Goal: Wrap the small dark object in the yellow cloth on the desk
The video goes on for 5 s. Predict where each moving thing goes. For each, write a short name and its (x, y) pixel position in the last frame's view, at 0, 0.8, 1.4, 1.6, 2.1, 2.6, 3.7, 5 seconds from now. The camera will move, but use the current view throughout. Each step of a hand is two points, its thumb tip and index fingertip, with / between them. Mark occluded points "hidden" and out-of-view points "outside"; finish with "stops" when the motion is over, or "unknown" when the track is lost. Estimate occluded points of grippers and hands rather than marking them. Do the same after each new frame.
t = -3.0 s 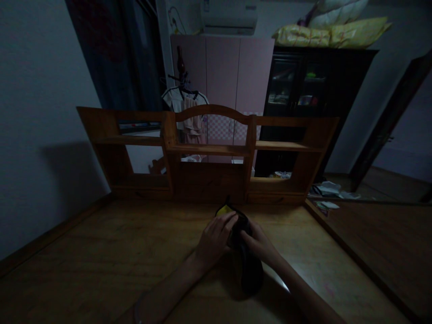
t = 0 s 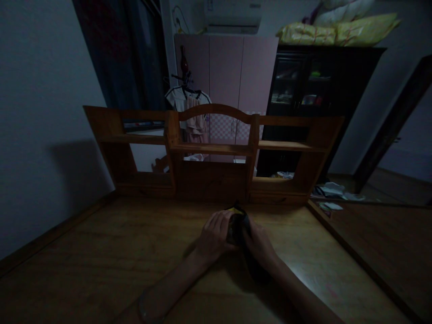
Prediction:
left hand: (242, 242)/(235, 214) (237, 246)/(233, 215) (245, 255)/(238, 220) (245, 253)/(237, 217) (244, 251)/(237, 218) (243, 248)/(235, 217) (237, 237)/(239, 216) (230, 234)/(236, 215)
right hand: (244, 227)/(238, 220) (247, 224)/(243, 219) (243, 230)/(237, 223) (246, 228)/(243, 212) (245, 226)/(236, 216) (245, 225)/(239, 222) (242, 227)/(238, 215) (247, 223)/(243, 215)

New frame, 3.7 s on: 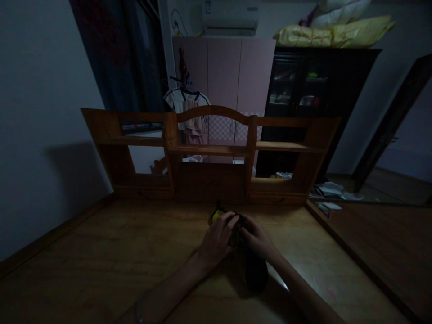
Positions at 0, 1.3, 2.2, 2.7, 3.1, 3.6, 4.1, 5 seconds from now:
right hand: (241, 228)/(236, 217) (246, 224)/(241, 216) (249, 225)/(242, 214) (250, 227)/(244, 216) (246, 226)/(242, 215) (244, 231)/(237, 216) (245, 226)/(238, 218) (243, 231)/(237, 219)

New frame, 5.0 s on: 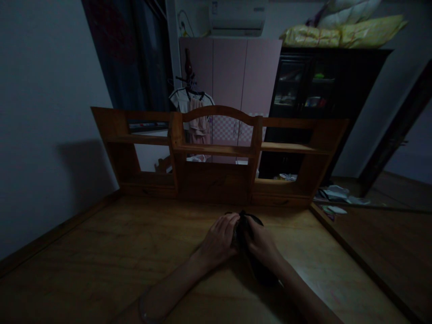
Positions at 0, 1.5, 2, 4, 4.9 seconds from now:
small dark round glass object: (236, 234) (236, 233) (238, 234) (235, 236) (231, 224)
left hand: (241, 245)/(241, 218) (244, 242)/(240, 217) (237, 236)/(242, 219) (246, 251)/(239, 218) (239, 237)/(228, 209)
right hand: (246, 231)/(240, 219) (249, 227)/(244, 222) (245, 228)/(242, 217) (246, 219)/(239, 223) (243, 227)/(238, 218)

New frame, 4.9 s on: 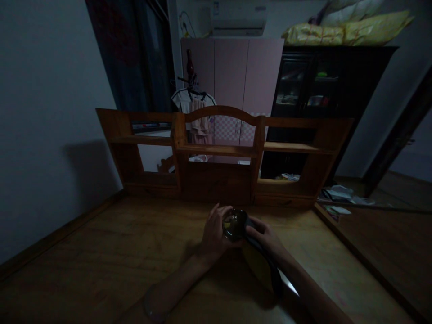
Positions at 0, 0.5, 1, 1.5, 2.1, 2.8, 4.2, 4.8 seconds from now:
yellow and dark gray cloth: (260, 257) (259, 260) (257, 259) (257, 259) (254, 254) (253, 254) (248, 249) (247, 252)
left hand: (242, 238)/(231, 209) (242, 238)/(234, 210) (242, 237)/(232, 209) (238, 235)/(229, 206) (246, 247)/(239, 213) (241, 245)/(233, 209) (230, 234)/(232, 216) (234, 241)/(235, 219)
right hand: (246, 228)/(241, 218) (244, 227)/(240, 225) (245, 224)/(241, 226) (245, 225)/(240, 221) (250, 227)/(245, 217) (245, 229)/(237, 216) (241, 234)/(231, 226) (243, 231)/(235, 218)

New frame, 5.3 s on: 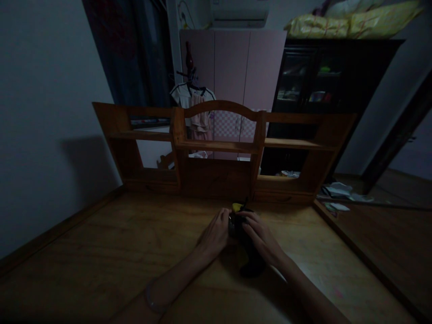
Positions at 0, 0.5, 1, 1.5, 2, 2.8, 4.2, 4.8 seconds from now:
small dark round glass object: (233, 225) (234, 223) (236, 223) (239, 224) (239, 232) (243, 238) (246, 233) (247, 231)
yellow and dark gray cloth: (248, 247) (246, 249) (250, 248) (250, 249) (257, 252) (258, 254) (258, 244) (258, 244)
left hand: (230, 229)/(234, 216) (226, 225)/(233, 215) (238, 239)/(234, 213) (240, 231)/(240, 209) (236, 233)/(246, 222) (237, 235)/(247, 227) (241, 234)/(253, 227) (240, 235)/(251, 229)
right hand: (246, 224)/(237, 215) (241, 228)/(233, 228) (246, 222)/(240, 215) (246, 222)/(242, 214) (247, 227)/(242, 212) (246, 227)/(243, 213) (258, 226)/(251, 211) (258, 226)/(251, 212)

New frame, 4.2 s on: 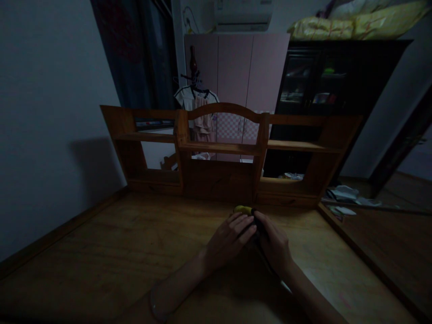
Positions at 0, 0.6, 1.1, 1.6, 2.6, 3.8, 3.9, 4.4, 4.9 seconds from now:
left hand: (243, 237)/(256, 230) (242, 237)/(254, 232) (240, 239)/(251, 233) (237, 237)/(249, 232) (238, 232)/(249, 222) (238, 232)/(250, 219) (237, 232)/(249, 220) (237, 231)/(248, 220) (240, 230)/(251, 218)

